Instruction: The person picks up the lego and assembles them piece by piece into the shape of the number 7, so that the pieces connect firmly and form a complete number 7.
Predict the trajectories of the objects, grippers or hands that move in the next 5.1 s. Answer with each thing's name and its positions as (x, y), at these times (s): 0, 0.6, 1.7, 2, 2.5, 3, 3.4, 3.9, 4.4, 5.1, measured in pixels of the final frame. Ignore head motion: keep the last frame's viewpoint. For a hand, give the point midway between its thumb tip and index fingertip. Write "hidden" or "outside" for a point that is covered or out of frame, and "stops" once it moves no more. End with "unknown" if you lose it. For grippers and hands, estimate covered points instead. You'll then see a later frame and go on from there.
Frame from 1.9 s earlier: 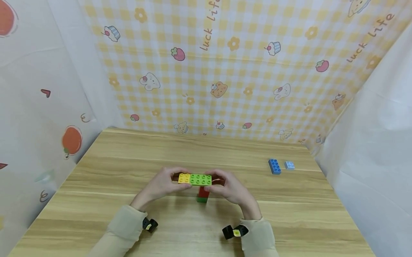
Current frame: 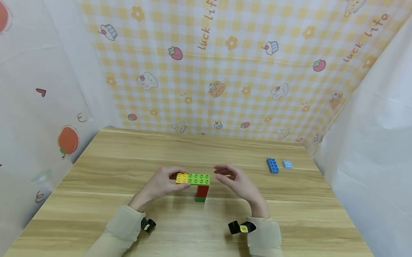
long blue lego brick: (272, 166) (272, 166) (272, 166) (273, 165) (271, 165) (264, 156) (255, 151) (240, 153) (218, 158) (199, 168)
right hand: (214, 173) (253, 165) (276, 169) (273, 169) (271, 169) (262, 159) (255, 154) (239, 156) (217, 161) (198, 172)

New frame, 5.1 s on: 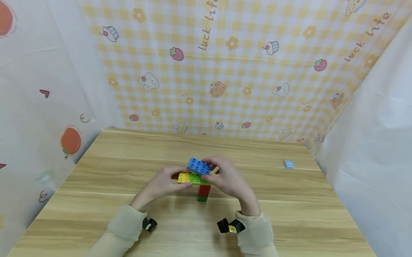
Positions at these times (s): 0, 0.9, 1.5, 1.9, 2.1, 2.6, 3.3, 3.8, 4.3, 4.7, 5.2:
long blue lego brick: (199, 167) (190, 175) stops
left hand: (189, 181) (189, 181) (189, 180) (189, 181) (190, 180) (189, 173) (189, 173) (189, 173) (189, 173) (189, 172) (191, 176)
right hand: (198, 172) (189, 177) (189, 178) (190, 178) (190, 178) (190, 178) (190, 179) (189, 179) (189, 179) (197, 176) (238, 165)

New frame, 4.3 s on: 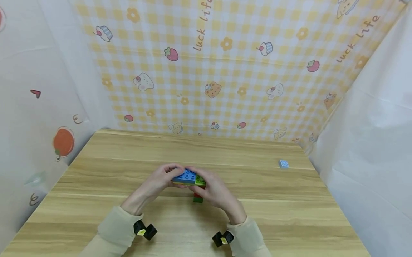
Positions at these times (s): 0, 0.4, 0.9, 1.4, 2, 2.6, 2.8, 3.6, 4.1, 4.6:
small light blue lego brick: (283, 164) (283, 164) (283, 164) (283, 164) (283, 164) (284, 164) (283, 164) (270, 156) (249, 161) (219, 175)
right hand: (184, 179) (192, 176) (233, 165) (273, 157) (287, 161) (284, 168) (282, 166) (272, 160) (250, 165) (221, 179)

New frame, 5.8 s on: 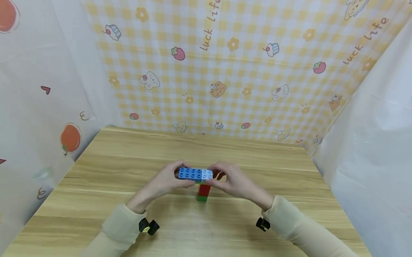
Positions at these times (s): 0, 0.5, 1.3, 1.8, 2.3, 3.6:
red, green and yellow lego assembly: (203, 188) (203, 188) (203, 189) (202, 189) (207, 183) (214, 165)
long blue lego brick: (191, 174) (190, 174) (190, 174) (190, 174) (195, 165) (205, 151)
small light blue lego brick: (207, 175) (207, 175) (207, 176) (207, 176) (211, 167) (215, 152)
left hand: (191, 178) (191, 179) (189, 178) (181, 176) (186, 164) (196, 153)
right hand: (203, 180) (202, 180) (202, 181) (202, 180) (208, 170) (212, 157)

